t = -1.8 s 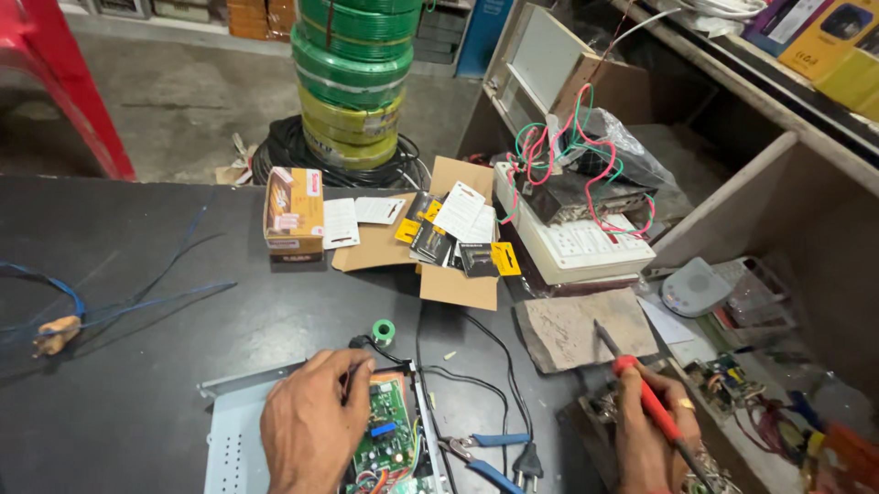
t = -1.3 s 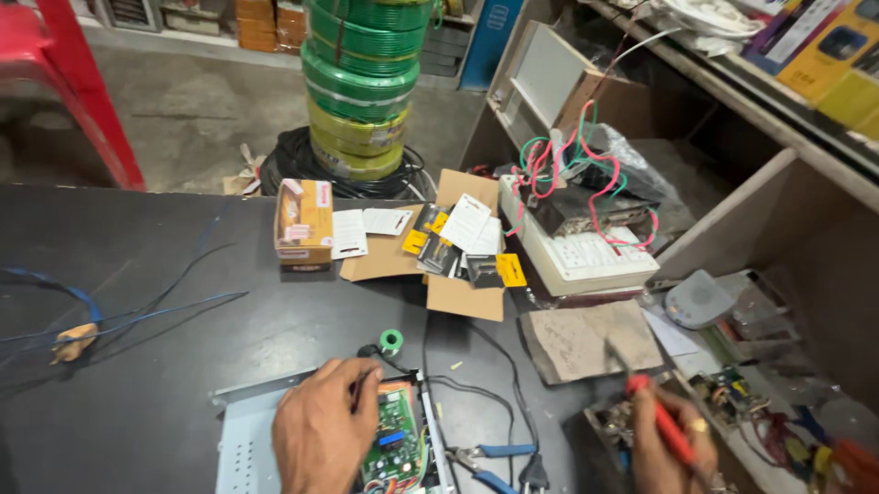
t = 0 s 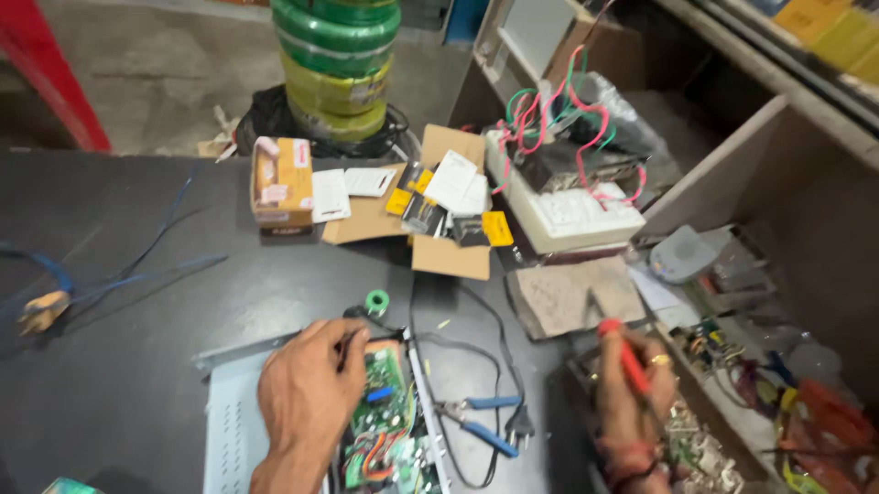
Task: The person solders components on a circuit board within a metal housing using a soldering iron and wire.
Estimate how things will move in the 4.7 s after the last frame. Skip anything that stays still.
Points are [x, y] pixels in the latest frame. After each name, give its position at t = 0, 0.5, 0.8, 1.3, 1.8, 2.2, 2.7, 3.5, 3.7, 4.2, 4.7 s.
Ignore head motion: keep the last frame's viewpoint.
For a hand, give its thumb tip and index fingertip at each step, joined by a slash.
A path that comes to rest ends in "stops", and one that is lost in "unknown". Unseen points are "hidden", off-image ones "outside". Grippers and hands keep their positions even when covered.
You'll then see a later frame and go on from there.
red-handled soldering iron: [624, 354] [636, 368] [536, 332] [536, 330] [525, 334] [517, 340] [508, 342] [502, 345] stops
thin red and black wire lead: [343, 349] [349, 346] [350, 345] [359, 346] [368, 347] stops
left hand: [365, 336]/[356, 330] [367, 330]/[361, 325] [371, 327]/[362, 326] [379, 339]/[375, 339] [382, 335]/[378, 323] stops
right hand: [610, 347]/[613, 345] [627, 360]/[622, 364] [542, 325]/[533, 331] [541, 323]/[535, 323] [529, 324]/[522, 328] [516, 331]/[507, 336] [502, 334]/[494, 339] stops

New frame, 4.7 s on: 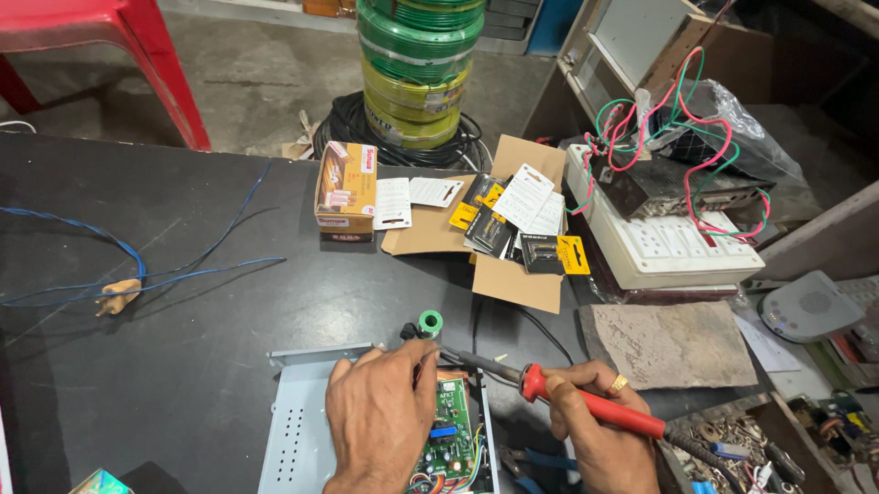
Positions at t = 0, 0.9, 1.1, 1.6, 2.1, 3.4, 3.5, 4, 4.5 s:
red-handled soldering iron: [560, 394] [556, 392] [558, 392] [560, 393] [556, 392] [577, 389] [581, 389] [586, 406] [578, 419]
left hand: [434, 359]/[428, 346] [432, 358]/[428, 346] [432, 356]/[428, 344] [431, 359]/[428, 343] [431, 356]/[429, 344] [430, 362]/[429, 344] [430, 371]/[430, 357] [427, 385]/[432, 372] [433, 388]/[433, 371]
right hand: [557, 381]/[548, 388] [549, 384]/[542, 386] [553, 384]/[546, 385] [554, 385]/[547, 387] [549, 381]/[541, 383] [572, 378]/[564, 382] [576, 380]/[569, 381] [581, 398]/[575, 397] [572, 416]/[569, 413]

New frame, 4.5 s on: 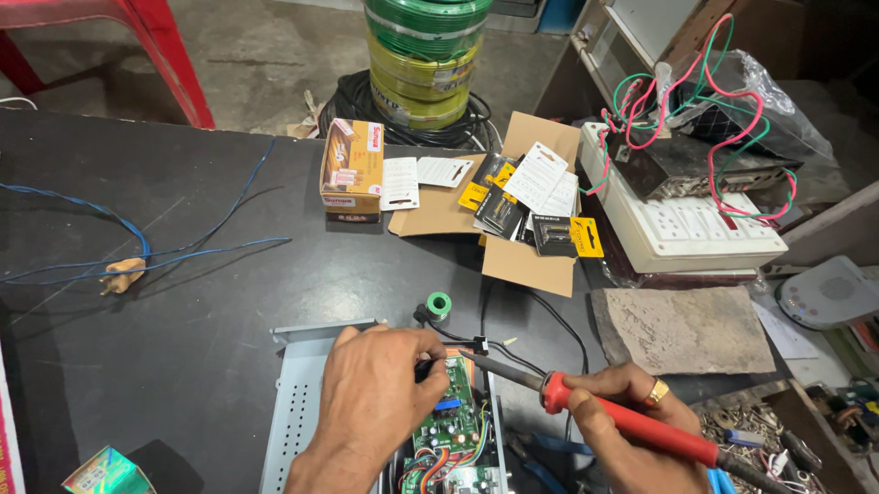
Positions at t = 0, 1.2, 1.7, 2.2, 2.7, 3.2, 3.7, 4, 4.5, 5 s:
red-handled soldering iron: [588, 405] [567, 421] [567, 420] [560, 419] [560, 419] [558, 422] [566, 418] [560, 421] stops
right hand: [581, 401]/[578, 398] [555, 414]/[549, 414] [554, 414]/[548, 415] [549, 412]/[541, 414] [549, 414]/[542, 414] [546, 412]/[540, 412] [551, 409]/[545, 409] [549, 413]/[543, 413] stops

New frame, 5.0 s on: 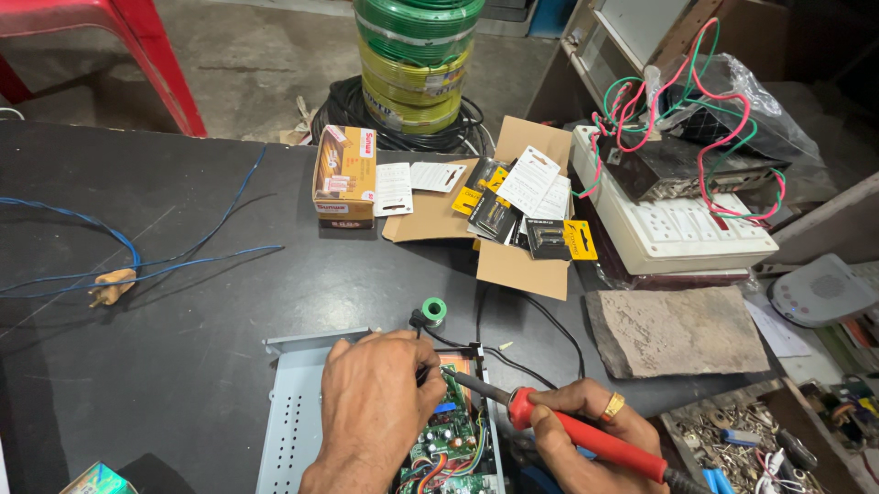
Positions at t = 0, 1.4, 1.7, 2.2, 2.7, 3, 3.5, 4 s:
red-handled soldering iron: [556, 423] [586, 410] [587, 410] [573, 415] [555, 421] stops
right hand: [544, 416]/[536, 418] [578, 404]/[572, 399] [579, 404]/[572, 399] [563, 409]/[560, 403] [542, 413]/[537, 413] stops

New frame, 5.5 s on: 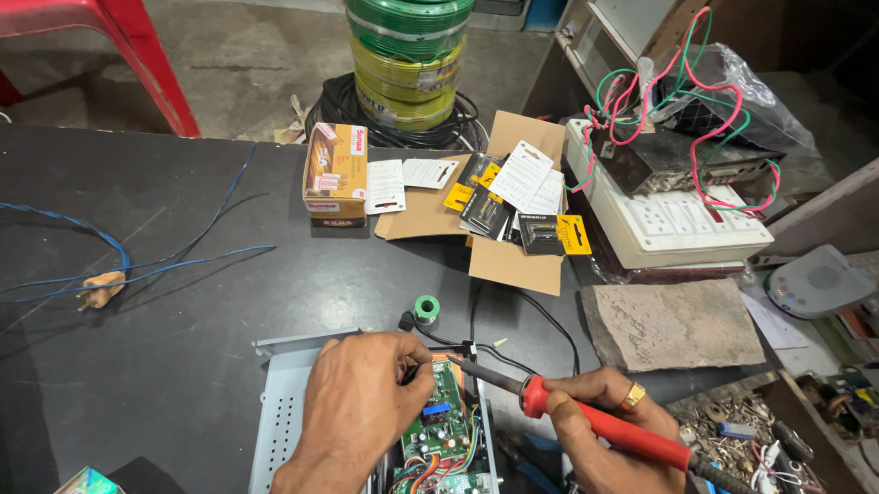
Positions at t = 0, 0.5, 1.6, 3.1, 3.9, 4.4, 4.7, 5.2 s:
red-handled soldering iron: [567, 410] [561, 410] [550, 412] [570, 397] [606, 390] [601, 391] [585, 394] [570, 398]
right hand: [560, 405]/[554, 402] [552, 403]/[544, 402] [539, 404]/[529, 409] [558, 391]/[559, 393] [598, 378]/[592, 380] [595, 380]/[588, 379] [577, 387]/[572, 387] [560, 393]/[556, 391]

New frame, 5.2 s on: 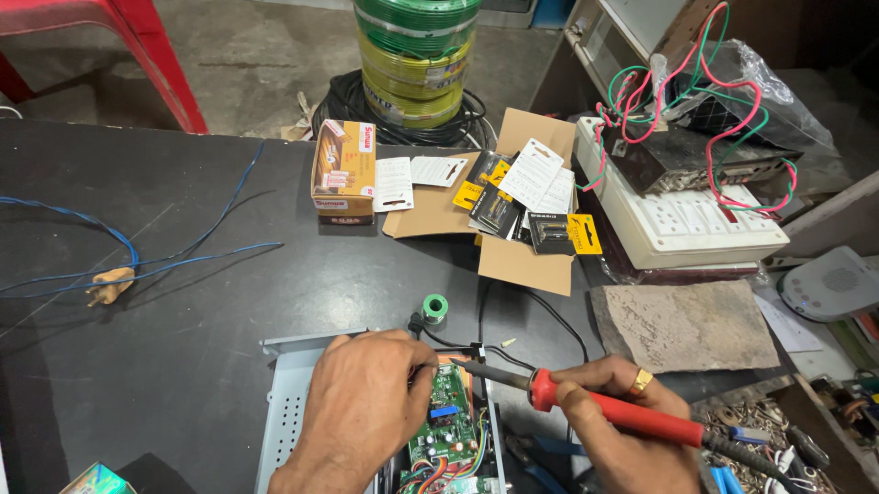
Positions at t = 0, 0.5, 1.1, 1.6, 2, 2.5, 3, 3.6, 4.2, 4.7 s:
red-handled soldering iron: [578, 399] [568, 401] [563, 402] [563, 401] [563, 394] [564, 380] [561, 380] [575, 374] [577, 369] [567, 371]
right hand: [568, 394]/[564, 392] [559, 398]/[555, 399] [555, 397]/[547, 403] [554, 392]/[548, 403] [551, 374]/[551, 399] [554, 352]/[558, 391] [553, 352]/[557, 392] [562, 369]/[558, 364] [577, 361]/[560, 359] [562, 364]/[545, 361]

